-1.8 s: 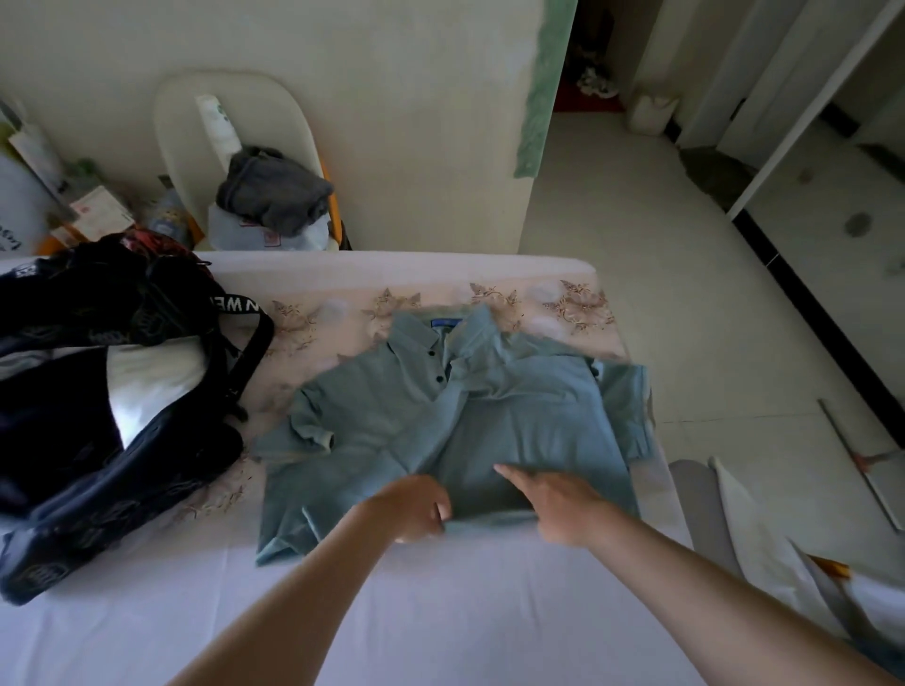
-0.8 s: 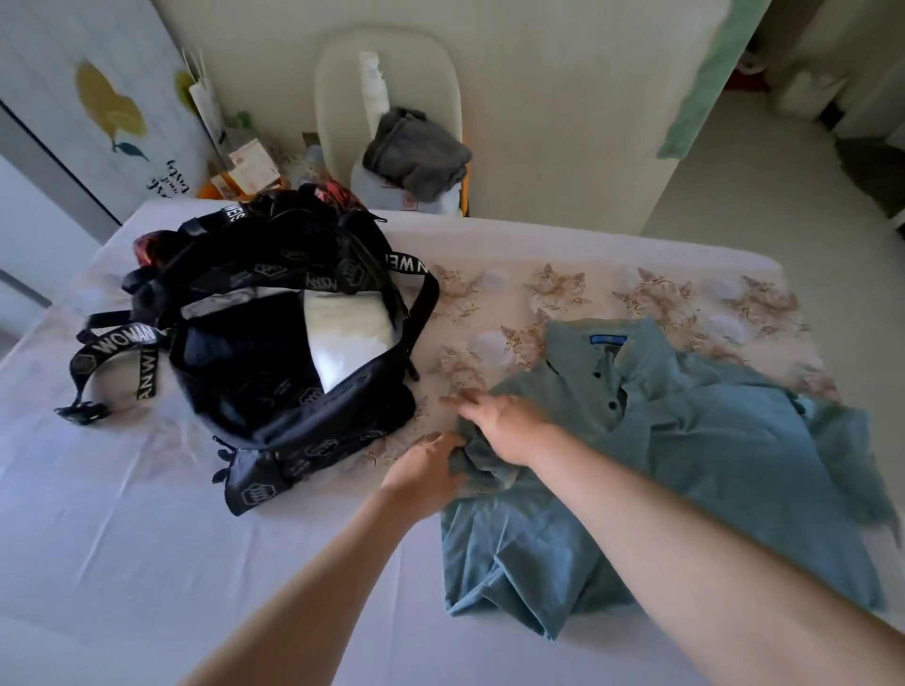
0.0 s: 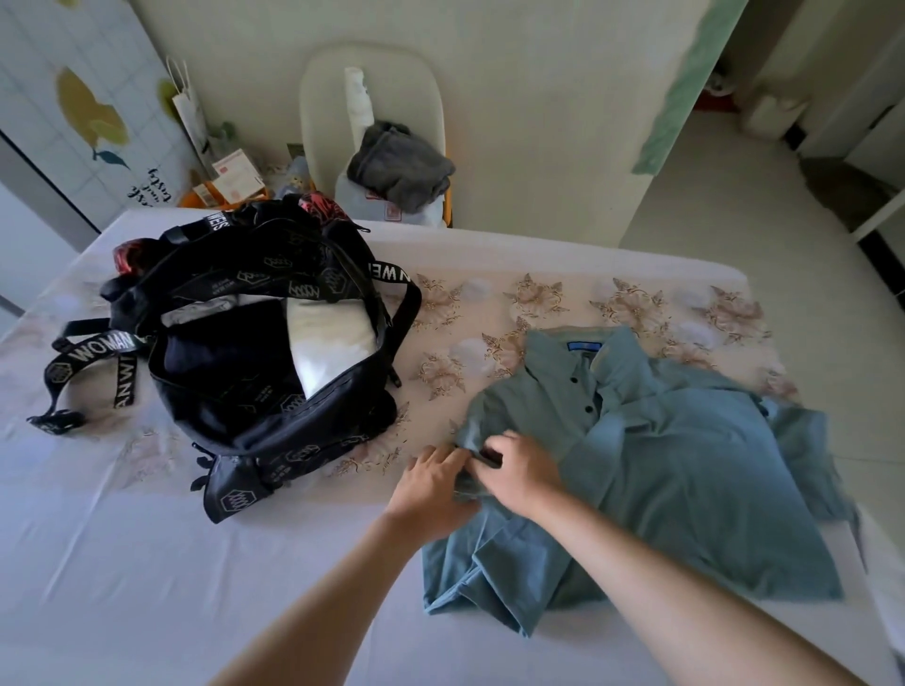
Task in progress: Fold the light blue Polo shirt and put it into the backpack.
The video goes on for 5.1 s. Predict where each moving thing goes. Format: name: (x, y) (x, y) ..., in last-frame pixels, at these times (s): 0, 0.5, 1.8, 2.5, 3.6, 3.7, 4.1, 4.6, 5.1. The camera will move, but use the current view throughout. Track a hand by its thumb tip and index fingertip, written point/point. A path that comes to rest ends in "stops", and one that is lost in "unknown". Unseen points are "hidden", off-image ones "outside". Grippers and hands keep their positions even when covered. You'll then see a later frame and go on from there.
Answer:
light blue polo shirt: (639, 478) (620, 471) (632, 478) (611, 458) (613, 469) (607, 468) (594, 465) (601, 431) (602, 435)
left hand: (477, 498)/(472, 461) (378, 410)/(393, 383) (499, 470)/(495, 467) (484, 415)/(485, 380) (473, 434)/(472, 431) (492, 402)/(500, 392) (499, 378)/(492, 368) (483, 319)/(475, 313) (461, 396)/(459, 366)
right hand: (468, 459)/(489, 470) (490, 398)/(460, 383) (580, 469)/(552, 430) (553, 424)/(543, 396) (628, 403)/(608, 404) (665, 388)/(639, 385) (678, 411)/(662, 400) (705, 342)/(696, 323) (610, 393)/(611, 361)

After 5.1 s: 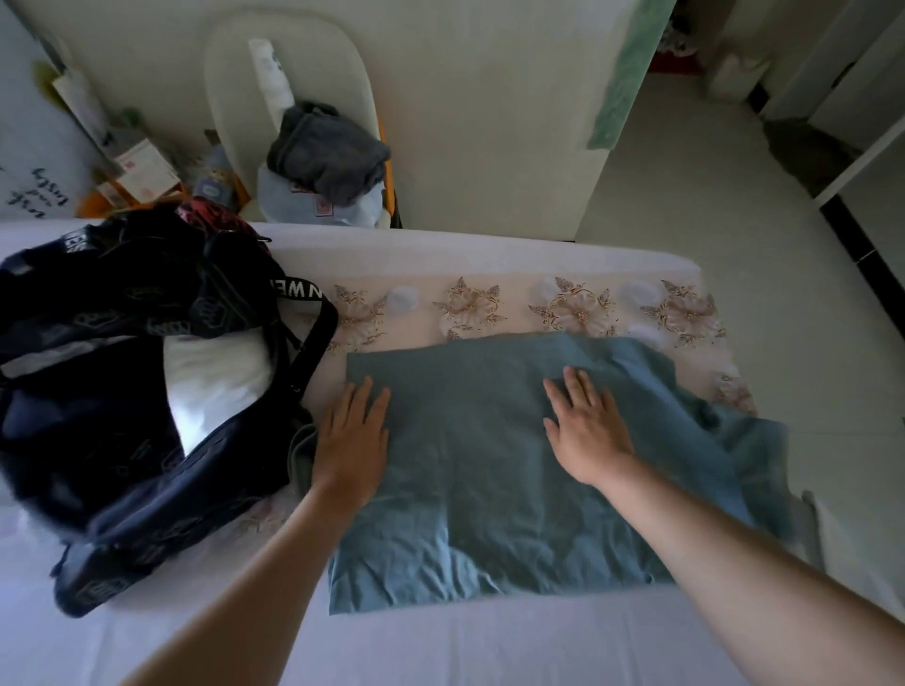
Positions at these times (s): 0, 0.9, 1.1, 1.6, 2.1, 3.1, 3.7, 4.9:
light blue polo shirt: (537, 467) (515, 501) (497, 501) (473, 583) (478, 562) (478, 529) (535, 516) (464, 539)
left hand: (378, 432)/(377, 396) (355, 642)/(348, 590) (333, 618)/(350, 606) (424, 606)/(434, 604) (625, 530)/(640, 486) (682, 519)/(683, 473) (777, 511)/(801, 524) (617, 560)/(651, 559)
right hand: (546, 417)/(549, 378) (507, 590)/(458, 555) (508, 597)/(462, 563) (589, 596)/(565, 589) (693, 525)/(668, 515) (739, 528)/(746, 489) (773, 557)/(785, 540) (726, 641)/(707, 638)

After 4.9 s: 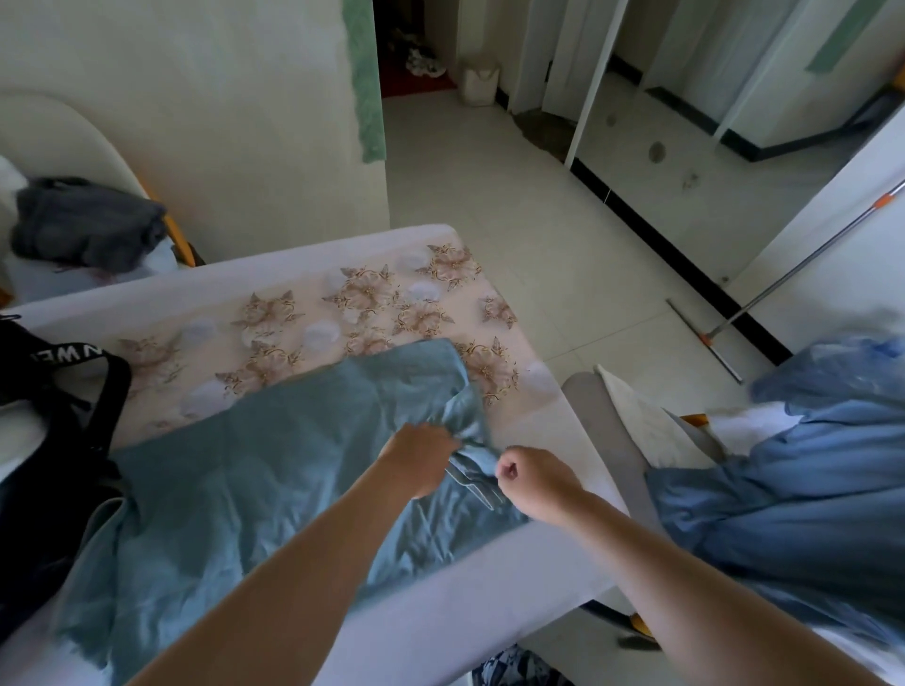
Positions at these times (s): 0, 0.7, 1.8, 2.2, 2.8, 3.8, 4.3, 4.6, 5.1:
light blue polo shirt: (297, 495) (335, 470) (266, 521) (275, 516) (278, 517) (247, 538) (241, 557) (244, 572) (255, 554)
left hand: (429, 455)/(458, 444) (471, 392)/(499, 387) (334, 538)/(342, 486) (315, 448)/(324, 429) (368, 531)/(330, 470) outside/(116, 666) outside (90, 685)/(75, 660) (94, 641)/(101, 647)
right hand: (511, 471)/(503, 477) (528, 456)/(530, 455) (385, 556)/(367, 490) (371, 452)/(361, 433) (343, 458)/(334, 412) (177, 644)/(153, 625) (105, 612)/(45, 651) (105, 604)/(89, 602) (132, 579)/(170, 559)

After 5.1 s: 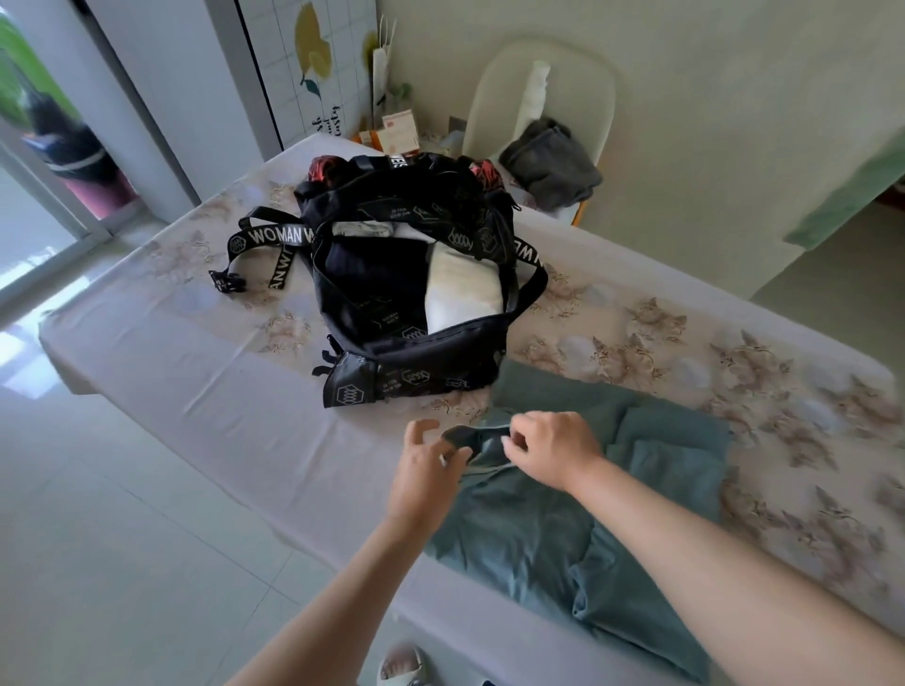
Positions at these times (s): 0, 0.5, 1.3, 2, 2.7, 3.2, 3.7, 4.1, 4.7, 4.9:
light blue polo shirt: (587, 502) (592, 502) (621, 511) (657, 525) (648, 524) (647, 523) (643, 513) (641, 514) (653, 511) (642, 513)
left hand: (464, 449)/(459, 455) (469, 494)/(476, 493) (508, 501)/(506, 488) (643, 567)/(658, 506) (604, 462)/(646, 457) (599, 419)/(608, 418) (623, 400)/(609, 406) (703, 462)/(713, 445) (731, 426)/(722, 436) (703, 456)/(725, 448)
right hand: (505, 436)/(522, 443) (531, 421)/(516, 426) (591, 415)/(569, 417) (706, 547)/(694, 511) (697, 515)/(686, 487) (718, 458)/(707, 465) (702, 459)/(702, 461) (710, 505)/(737, 526) (692, 498)/(688, 496) (714, 545)/(701, 519)

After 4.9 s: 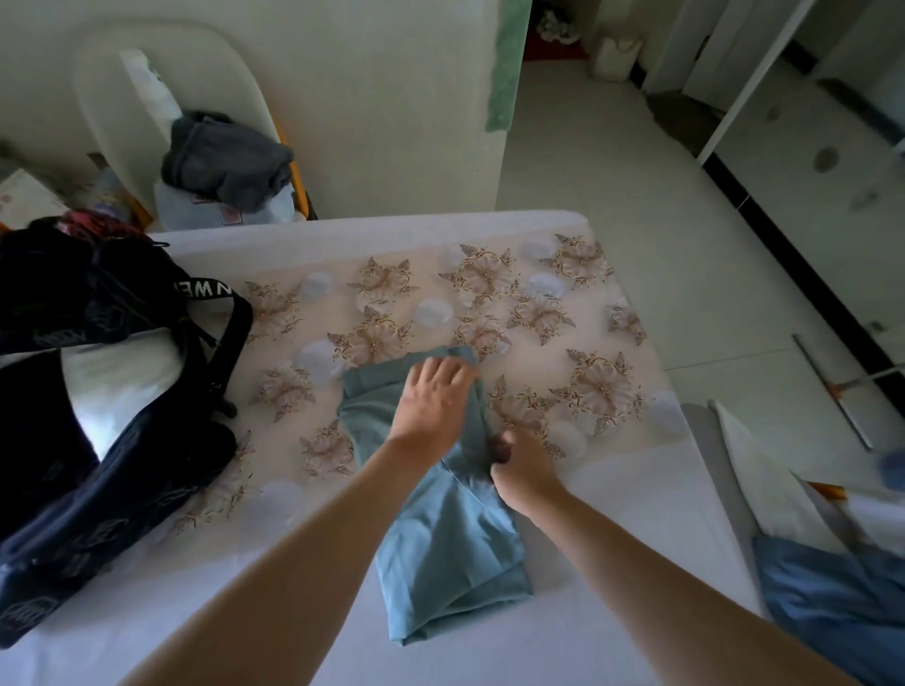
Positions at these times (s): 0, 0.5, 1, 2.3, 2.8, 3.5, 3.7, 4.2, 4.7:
light blue polo shirt: (436, 488) (429, 483) (425, 498) (410, 462) (411, 483) (396, 471) (389, 472) (391, 476) (399, 476)
left hand: (456, 400)/(468, 381) (468, 613)/(463, 502) (421, 662)/(424, 578) (427, 550)/(406, 468) (363, 504)/(349, 510) (368, 464)/(337, 438) (352, 473)/(345, 485) (333, 449)/(344, 467) (389, 467)/(371, 426)
right hand: (505, 470)/(489, 451) (491, 483)/(508, 460) (475, 625)/(464, 531) (429, 523)/(427, 453) (458, 497)/(459, 487) (423, 464)/(419, 416) (423, 461)/(417, 413) (431, 450)/(432, 416) (408, 481)/(416, 416)

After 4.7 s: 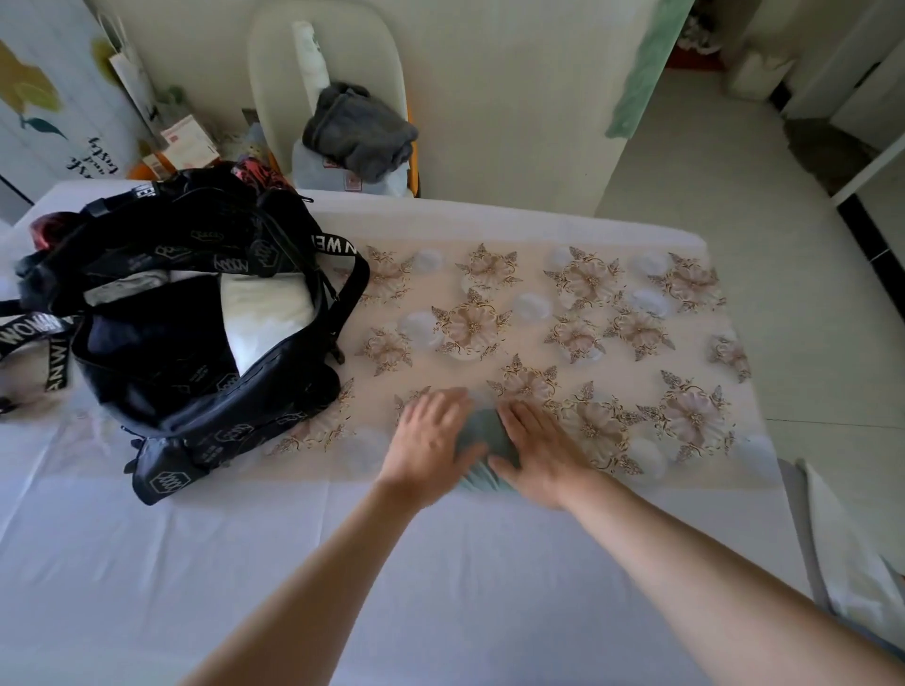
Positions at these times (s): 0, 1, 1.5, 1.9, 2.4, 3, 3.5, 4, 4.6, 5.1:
light blue polo shirt: (484, 450) (476, 450) (476, 461) (471, 458) (480, 514) (479, 500) (269, 393) (161, 338) (164, 335) (117, 361)
left hand: (479, 439)/(466, 398) (432, 448)/(417, 416) (465, 462)/(450, 430) (427, 482)/(426, 458) (457, 508)/(470, 458) (430, 538)/(464, 482) (209, 420)/(241, 365) (110, 347)/(130, 316) (111, 396)/(115, 389) (88, 401)/(91, 396)
right hand: (493, 456)/(504, 400) (474, 454)/(476, 418) (486, 469)/(479, 411) (491, 484)/(487, 448) (496, 546)/(494, 463) (506, 516)/(487, 468) (324, 390)/(279, 354) (194, 326)/(180, 302) (162, 341)/(168, 308) (133, 358)/(124, 347)

